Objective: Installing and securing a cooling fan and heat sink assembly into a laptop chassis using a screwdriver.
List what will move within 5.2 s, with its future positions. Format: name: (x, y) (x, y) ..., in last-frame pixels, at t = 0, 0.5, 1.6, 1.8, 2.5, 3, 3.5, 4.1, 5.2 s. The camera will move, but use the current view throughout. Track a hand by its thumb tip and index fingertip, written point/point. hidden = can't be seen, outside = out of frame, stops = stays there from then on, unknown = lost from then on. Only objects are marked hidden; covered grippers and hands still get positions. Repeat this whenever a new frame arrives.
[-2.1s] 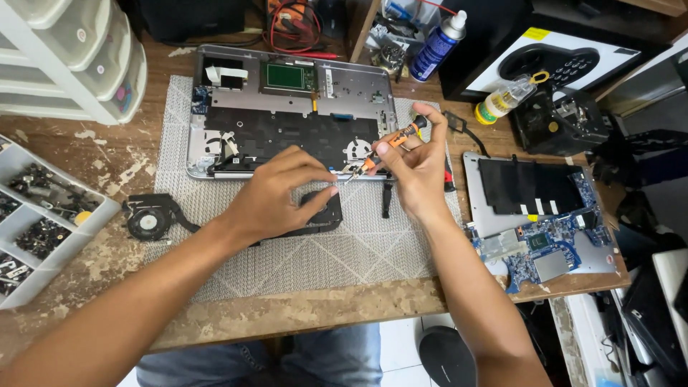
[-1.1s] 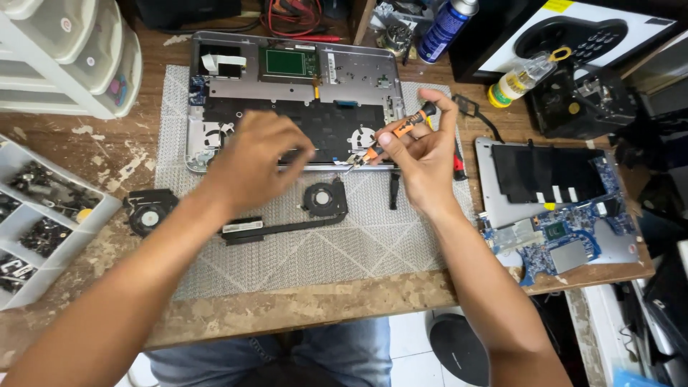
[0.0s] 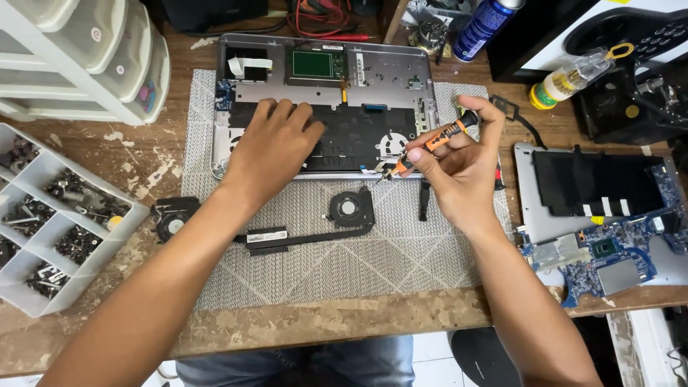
orange and black screwdriver: (432, 143) (433, 143) (366, 196) (363, 198) (350, 211) (351, 213) (341, 224) hidden (337, 217)
left hand: (301, 138)/(313, 134) (297, 144)/(306, 137) (321, 223)/(328, 220) (323, 224)/(329, 224) (318, 223)/(322, 230) (319, 222)/(323, 229) (316, 223)/(324, 228) (307, 223)/(319, 229) (303, 231)/(320, 235)
right hand: (414, 153)/(465, 99) (415, 154)/(466, 101) (349, 210)/(382, 175) (347, 212)/(380, 178) (334, 230)/(348, 199) (332, 232)/(364, 206) (328, 232)/(334, 219) (343, 232)/(324, 229) (333, 235)/(318, 228)

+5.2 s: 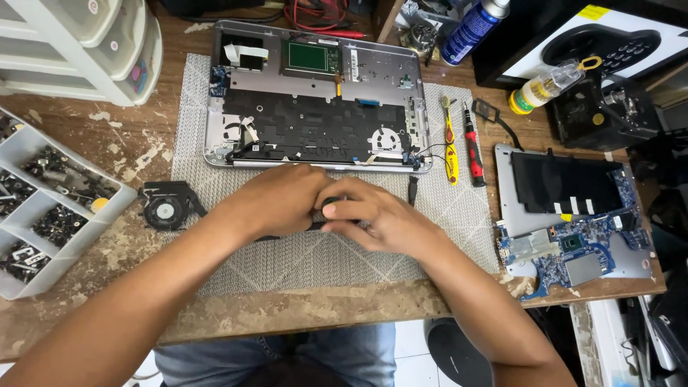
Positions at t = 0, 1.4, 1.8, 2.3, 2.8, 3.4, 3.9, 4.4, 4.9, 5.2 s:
orange and black screwdriver: (333, 204) (332, 207) (332, 205) (332, 207) (333, 203) (336, 197) (375, 162) (386, 152) (383, 155) (380, 156)
left hand: (297, 219)/(314, 223) (296, 215)/(319, 210) (299, 217)/(319, 215) (303, 221)/(324, 214) (300, 217)/(322, 212) (302, 215)/(319, 208) (317, 211)/(330, 206) (319, 218)/(328, 217) (327, 215)/(324, 215) (326, 213)/(321, 211)
right hand: (327, 223)/(317, 213) (330, 225)/(327, 210) (331, 225)/(327, 204) (330, 223)/(328, 209) (332, 218)/(330, 205) (339, 212)/(333, 187) (369, 177)/(405, 127) (381, 166)/(418, 114) (379, 164)/(410, 111) (376, 165)/(402, 114)

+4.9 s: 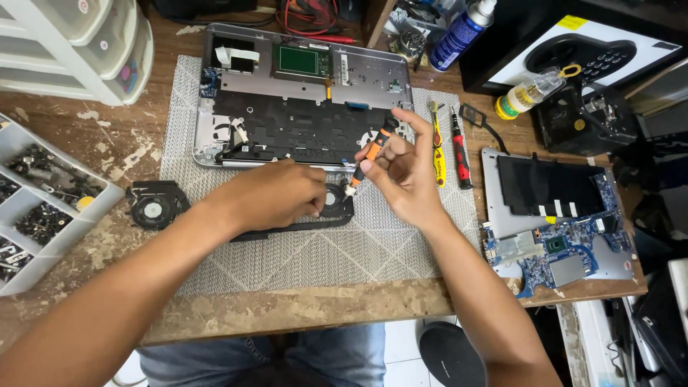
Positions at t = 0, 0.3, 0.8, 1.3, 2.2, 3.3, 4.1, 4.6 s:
left hand: (315, 215)/(313, 214) (315, 212)/(310, 211) (323, 174)/(327, 172) (303, 139)/(312, 127) (316, 130)/(344, 103) (308, 126)/(332, 106) (320, 132)/(347, 105) (315, 126)/(341, 97)

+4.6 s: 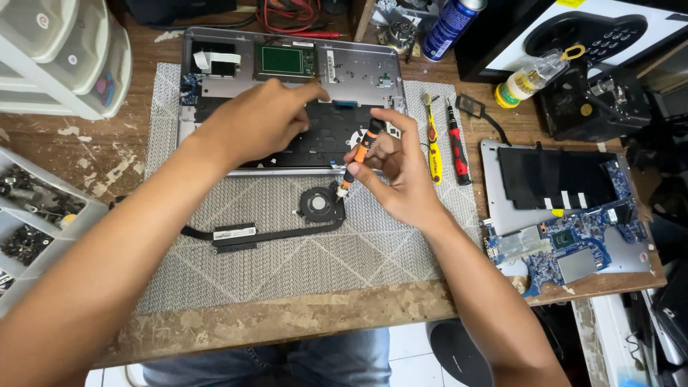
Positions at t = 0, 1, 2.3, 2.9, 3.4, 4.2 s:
left hand: (298, 128)/(324, 96) (296, 127)/(319, 93) (282, 123)/(302, 91) (275, 142)/(294, 105) (281, 132)/(297, 99) (289, 140)/(306, 98)

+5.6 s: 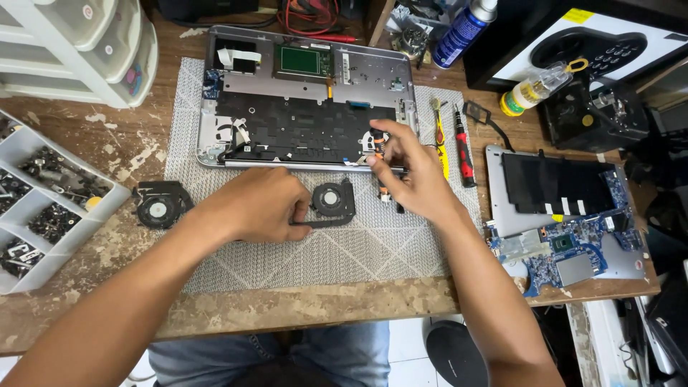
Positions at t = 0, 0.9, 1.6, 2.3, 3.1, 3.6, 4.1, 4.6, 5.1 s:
orange and black screwdriver: (381, 163) (373, 180) (389, 179) (397, 191) (416, 173) (486, 129) (441, 174) (436, 147) (436, 147)
small cooling fan with silver plate: (331, 198) (330, 200) (364, 197) (375, 209) stops
left hand: (301, 232)/(295, 228) (294, 244)/(290, 240) (298, 235)/(294, 231) (297, 234)/(295, 233) (318, 213)/(324, 203) stops
right hand: (373, 160)/(372, 125) (365, 189)/(354, 176) (387, 186)/(389, 196) (394, 209)/(401, 210) (398, 189)/(401, 185) (495, 113)/(469, 106) (438, 161)/(440, 150) (437, 166)/(443, 161) (443, 150)/(453, 144)

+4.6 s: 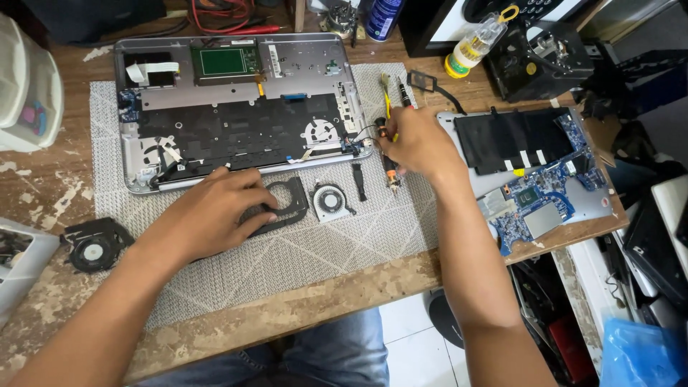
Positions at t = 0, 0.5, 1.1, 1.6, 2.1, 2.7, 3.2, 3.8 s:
small cooling fan with silver plate: (330, 201) (330, 201) (330, 201) (330, 201) (330, 201) (330, 201) (332, 206) (319, 192)
small black brush: (359, 182) (359, 182) (359, 182) (358, 185) (356, 182) (354, 184) (351, 187) (337, 170)
left hand: (267, 223)/(275, 211) (268, 222)/(277, 208) (268, 223)/(274, 209) (268, 223)/(271, 210) (268, 221)/(272, 209) (332, 235)/(315, 190) (330, 226)/(324, 190) (312, 207)/(300, 169)
right hand: (384, 145)/(391, 138) (391, 127)/(400, 119) (340, 181)/(333, 175) (357, 171)/(351, 166) (365, 193)/(350, 174) (363, 189)/(351, 182) (356, 194)/(342, 188) (331, 183)/(340, 179)

